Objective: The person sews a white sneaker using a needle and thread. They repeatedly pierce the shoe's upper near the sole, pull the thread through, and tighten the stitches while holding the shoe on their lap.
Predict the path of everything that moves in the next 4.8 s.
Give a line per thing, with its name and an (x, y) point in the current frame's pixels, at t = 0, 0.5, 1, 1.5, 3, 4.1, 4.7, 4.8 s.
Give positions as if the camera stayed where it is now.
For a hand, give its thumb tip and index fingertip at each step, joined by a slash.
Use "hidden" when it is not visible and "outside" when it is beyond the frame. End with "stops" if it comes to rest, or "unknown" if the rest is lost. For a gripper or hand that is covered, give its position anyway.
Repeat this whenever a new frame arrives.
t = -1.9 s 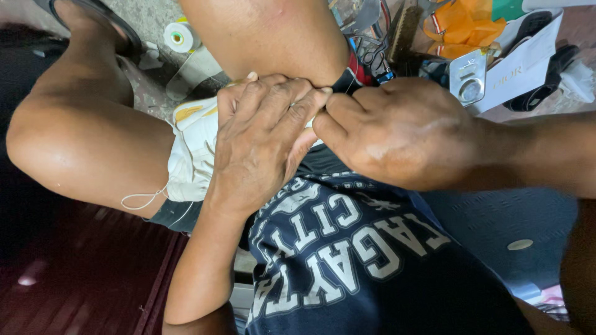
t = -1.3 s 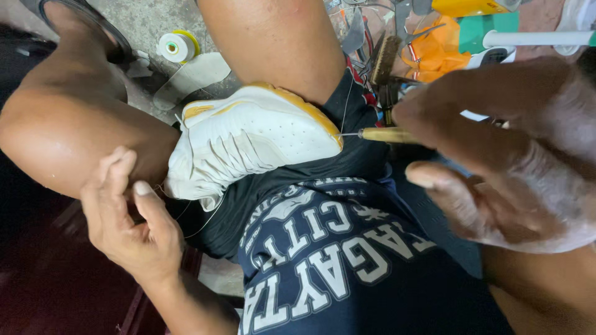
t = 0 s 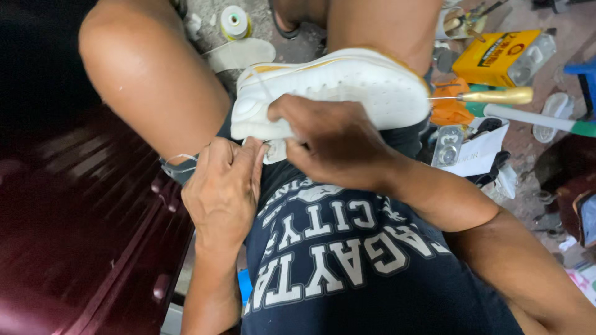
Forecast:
white sneaker with tan sole: (326, 96) (336, 93) (325, 101) (338, 110) (336, 103) (308, 126) (302, 124) (296, 124)
wooden-handled stitching awl: (489, 96) (489, 96) (489, 96) (489, 96) (489, 96) (442, 130) (416, 137) (411, 138)
white sewing thread: (186, 160) (267, 167) (234, 150) (233, 153) (206, 159) (420, 116) (405, 135) (407, 126)
left hand: (258, 150)/(250, 148) (238, 187)/(240, 182) (283, 169)/(270, 166) (280, 166)/(274, 159) (298, 137)/(303, 127) (311, 140)/(322, 117) (305, 137)/(315, 117) (301, 138)/(311, 118)
right hand: (292, 140)/(277, 116) (293, 141)/(278, 117) (291, 174)/(276, 161) (304, 188)/(303, 178) (295, 163)/(298, 157) (436, 152)/(445, 145) (409, 152)/(419, 145) (407, 156)/(413, 146)

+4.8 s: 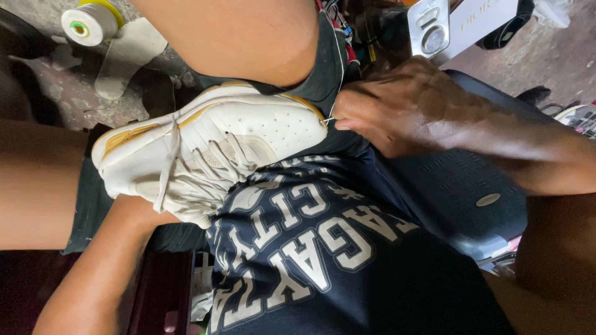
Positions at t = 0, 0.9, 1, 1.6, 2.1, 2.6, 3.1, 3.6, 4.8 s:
wooden-handled stitching awl: (339, 119) (338, 123) (338, 125) (343, 114) (331, 114) (344, 107) (368, 91) (373, 88) (388, 92)
white sewing thread: (335, 98) (335, 106) (336, 107) (333, 114) (327, 115) (331, 112) (337, 107) (338, 105) (345, 97)
left hand: (215, 172)/(220, 138) (218, 168)/(224, 137) (217, 168)/(223, 138) (224, 174)/(230, 146) (221, 182)/(227, 156) (213, 197)/(218, 171) (202, 218)/(207, 193) (192, 238)/(196, 213) (337, 126)/(334, 109)
right hand: (352, 130)/(357, 112) (349, 134)/(352, 117) (349, 135)/(353, 118) (347, 123)/(344, 101) (328, 134)/(341, 103) (337, 131)/(365, 100) (338, 127)/(391, 86) (336, 127)/(388, 87) (367, 111)/(363, 109)

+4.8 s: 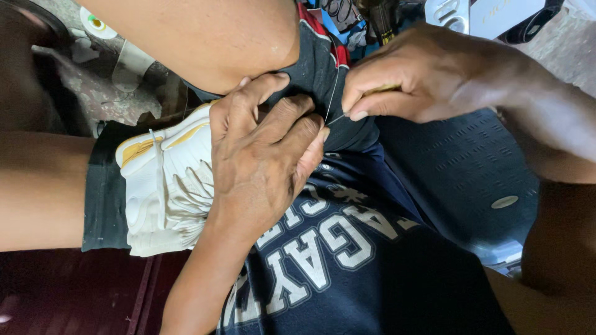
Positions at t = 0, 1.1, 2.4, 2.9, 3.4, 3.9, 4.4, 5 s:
white sneaker with tan sole: (200, 177) (203, 171) (194, 171) (204, 168) (199, 176) (206, 176) (202, 181) (249, 157)
wooden-handled stitching awl: (377, 95) (448, 55) (384, 95) (401, 92) (382, 101) (366, 107) (371, 133) (371, 120)
white sewing thread: (332, 104) (343, 127) (343, 130) (339, 146) (336, 118) (332, 126) (340, 134) (203, 245)
left hand: (322, 136)/(318, 119) (332, 152)/(318, 108) (329, 152)/(335, 102) (348, 157)/(347, 66) (351, 158)/(325, 44) (358, 155)/(322, 36) (303, 184)/(302, 117) (206, 245)/(191, 267)
right hand: (356, 116)/(355, 113) (427, 90)/(408, 90) (368, 131)/(368, 129) (363, 135)/(362, 125) (370, 111)/(373, 106) (388, 109)/(366, 91) (364, 151)/(345, 111) (334, 143)/(341, 106)

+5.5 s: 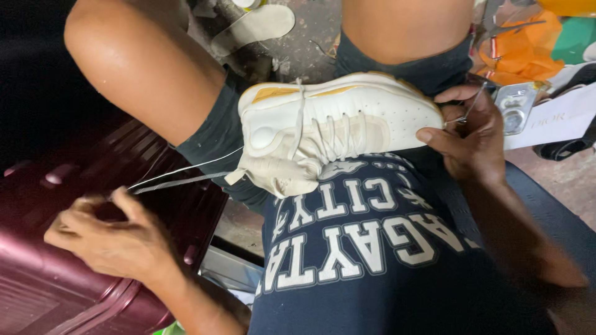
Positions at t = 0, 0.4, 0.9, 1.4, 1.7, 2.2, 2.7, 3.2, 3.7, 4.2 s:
white sneaker with tan sole: (331, 126) (330, 128) (311, 119) (299, 127) (317, 124) (307, 117) (306, 115) (311, 104) (302, 106) (314, 121)
wooden-handled stitching awl: (462, 120) (460, 126) (434, 137) (475, 148) (428, 137) (413, 131) (424, 141) (442, 95) (419, 85) hidden
white sewing thread: (186, 168) (216, 165) (211, 151) (204, 150) (206, 144) (404, 147) (216, 143) (262, 130) (224, 143) (208, 126)
left hand: (91, 207)/(110, 223) (277, 178)/(266, 182) (227, 149)/(221, 187) (192, 174)/(211, 193) (238, 160)/(236, 160) (252, 158)/(227, 173) (326, 160)/(324, 126) (400, 147)/(400, 97) (392, 149)/(385, 106) (202, 164)/(197, 163)
right hand: (421, 133)/(443, 102) (418, 138)/(438, 111) (396, 142)/(416, 111) (441, 175)/(444, 94) (403, 173)/(414, 101) (388, 155)/(395, 111) (406, 166)/(411, 128) (425, 102)/(422, 119) (401, 101)/(411, 116) (365, 150)/(408, 131)

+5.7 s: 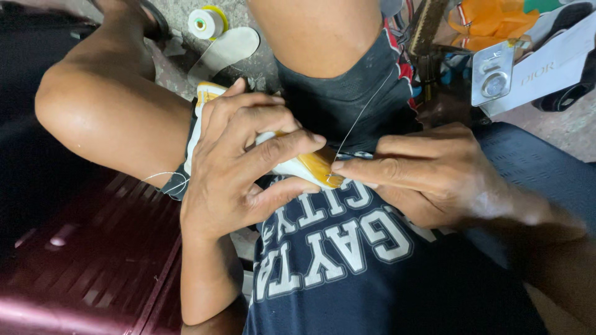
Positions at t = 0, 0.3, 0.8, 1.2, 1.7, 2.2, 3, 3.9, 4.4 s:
white sneaker with tan sole: (256, 144) (255, 144) (255, 134) (253, 119) (247, 114) (244, 112) (208, 152) (227, 139) (229, 138)
wooden-handled stitching awl: (340, 171) (339, 168) (343, 159) (357, 127) (356, 113) hidden hidden (402, 80) (402, 80)
white sewing thread: (166, 179) (166, 179) (166, 179) (166, 179) (166, 179) (166, 179) (166, 179) (191, 206) (162, 225)
left hand: (319, 192)/(316, 139) (322, 187)/(317, 137) (325, 174)/(320, 126) (342, 142)/(333, 100) (345, 132)/(335, 86) (347, 128)/(338, 85) (176, 199)/(148, 180) (195, 208)/(178, 206) (153, 263)/(158, 263)
right hand: (370, 176)/(350, 170) (369, 180)/(347, 165) (374, 169)/(348, 157) (396, 149)/(362, 131) (402, 131)/(373, 112) (368, 125)/(365, 114) (288, 200)/(271, 170) (249, 191)/(232, 182) (222, 179)/(200, 163)

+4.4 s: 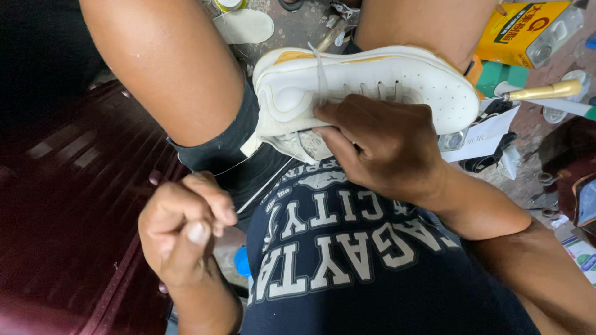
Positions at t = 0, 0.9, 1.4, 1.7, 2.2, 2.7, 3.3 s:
white sneaker with tan sole: (359, 95) (353, 84) (358, 84) (360, 84) (372, 86) (352, 91) (363, 102)
white sewing thread: (237, 167) (268, 151) (231, 129) (235, 128) hidden hidden (236, 163)
left hand: (208, 213)/(205, 216) (267, 162)/(249, 150) (248, 146)/(235, 140) (271, 141)/(266, 142) (297, 168)/(300, 162) (299, 163)/(287, 168) (320, 132)/(313, 116)
right hand: (319, 136)/(319, 109) (322, 118)/(328, 104) (317, 115)/(323, 99) (320, 113)/(328, 100) (318, 128)/(328, 111) (304, 141)/(313, 129) (304, 144)/(303, 133)

